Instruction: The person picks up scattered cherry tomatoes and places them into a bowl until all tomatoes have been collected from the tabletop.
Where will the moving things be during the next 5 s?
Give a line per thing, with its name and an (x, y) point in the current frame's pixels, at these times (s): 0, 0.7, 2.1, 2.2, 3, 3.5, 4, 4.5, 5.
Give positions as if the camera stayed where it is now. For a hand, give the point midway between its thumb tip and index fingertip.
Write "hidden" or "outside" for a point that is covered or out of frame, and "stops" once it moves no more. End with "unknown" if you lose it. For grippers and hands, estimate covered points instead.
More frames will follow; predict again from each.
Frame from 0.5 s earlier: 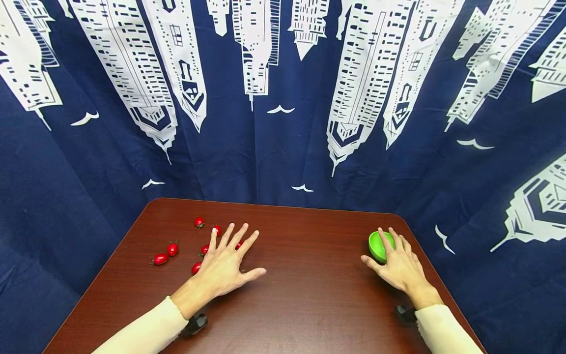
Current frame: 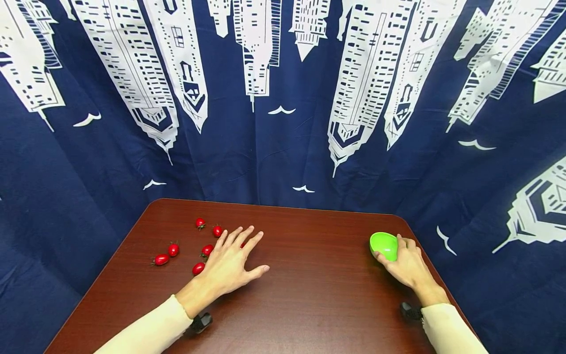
small green bowl: (386, 248) (382, 249) (353, 259) (350, 259) (332, 265) (320, 267) (304, 268) (288, 269) (278, 269)
left hand: (271, 250) (280, 249) (312, 257) (314, 260) (322, 275) (310, 279) (293, 282) (279, 282) (269, 282)
right hand: (394, 243) (389, 247) (357, 258) (354, 259) (337, 266) (325, 268) (308, 269) (293, 270) (283, 271)

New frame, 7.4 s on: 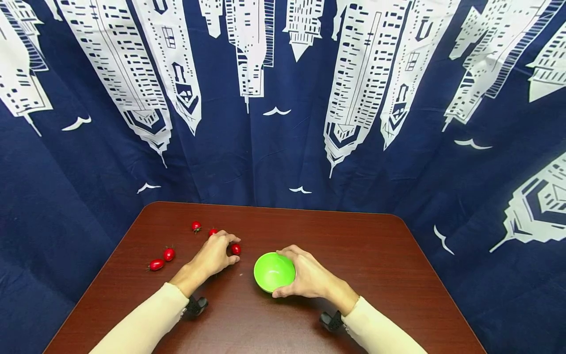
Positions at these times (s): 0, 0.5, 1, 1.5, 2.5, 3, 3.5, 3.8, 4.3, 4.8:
red cherry tomato: (235, 250) (234, 251) (236, 251) (235, 251) (245, 248) (255, 252) (268, 259) (273, 262) (273, 271) (273, 271)
left hand: (245, 251) (245, 252) (246, 251) (246, 252) (256, 249) (265, 253) (279, 261) (283, 264) (286, 263) (280, 260)

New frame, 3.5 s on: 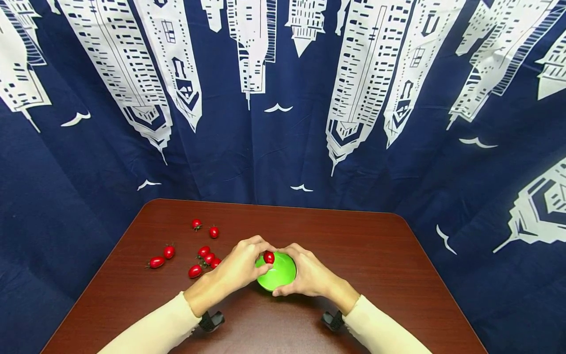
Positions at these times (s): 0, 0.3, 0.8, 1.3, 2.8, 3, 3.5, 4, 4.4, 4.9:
red cherry tomato: (269, 258) (275, 261) (276, 273) stops
red cherry tomato: (216, 264) (216, 264) (216, 264) (216, 264) (216, 264) (216, 264) (216, 264) (218, 264) (221, 263) (227, 260)
left hand: (279, 259) (284, 263) (287, 262) (281, 258) (230, 263) (229, 265) (229, 265) (229, 266) (232, 264) (238, 262)

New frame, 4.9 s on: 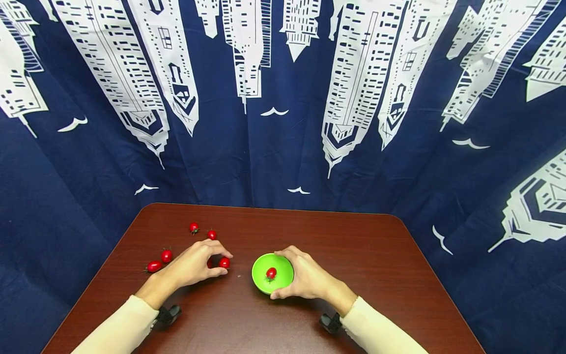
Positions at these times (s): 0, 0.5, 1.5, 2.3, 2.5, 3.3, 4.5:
red cherry tomato: (225, 263) (233, 260) (260, 257) (267, 279) stops
left hand: (235, 265) (243, 262) (270, 260) (274, 258) (273, 259) (260, 260) (211, 276)

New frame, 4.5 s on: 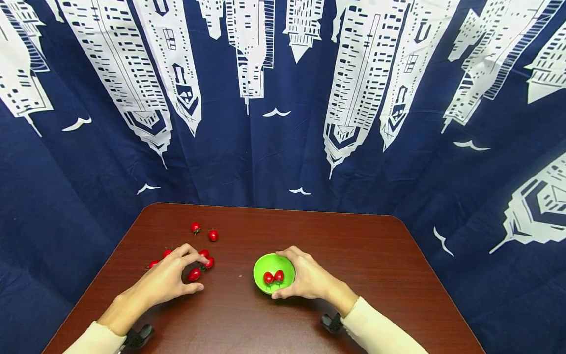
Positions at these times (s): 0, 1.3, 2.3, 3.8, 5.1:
oblong red cherry tomato: (195, 274) (194, 278) (216, 264) (266, 255) (270, 271)
left hand: (213, 275) (205, 279) (226, 265) (275, 257) (275, 257)

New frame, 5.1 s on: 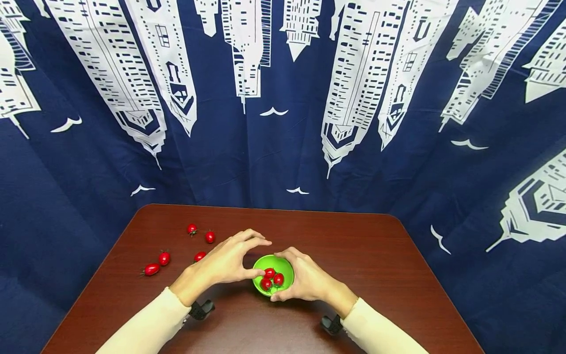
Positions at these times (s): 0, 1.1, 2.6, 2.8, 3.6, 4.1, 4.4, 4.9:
red cherry tomato: (200, 257) hidden (197, 260) (196, 260) (198, 250) (209, 249) (219, 249) (240, 252)
left hand: (273, 259) (232, 260) (206, 264) (206, 263) (209, 252) (220, 251) (230, 250) (250, 254)

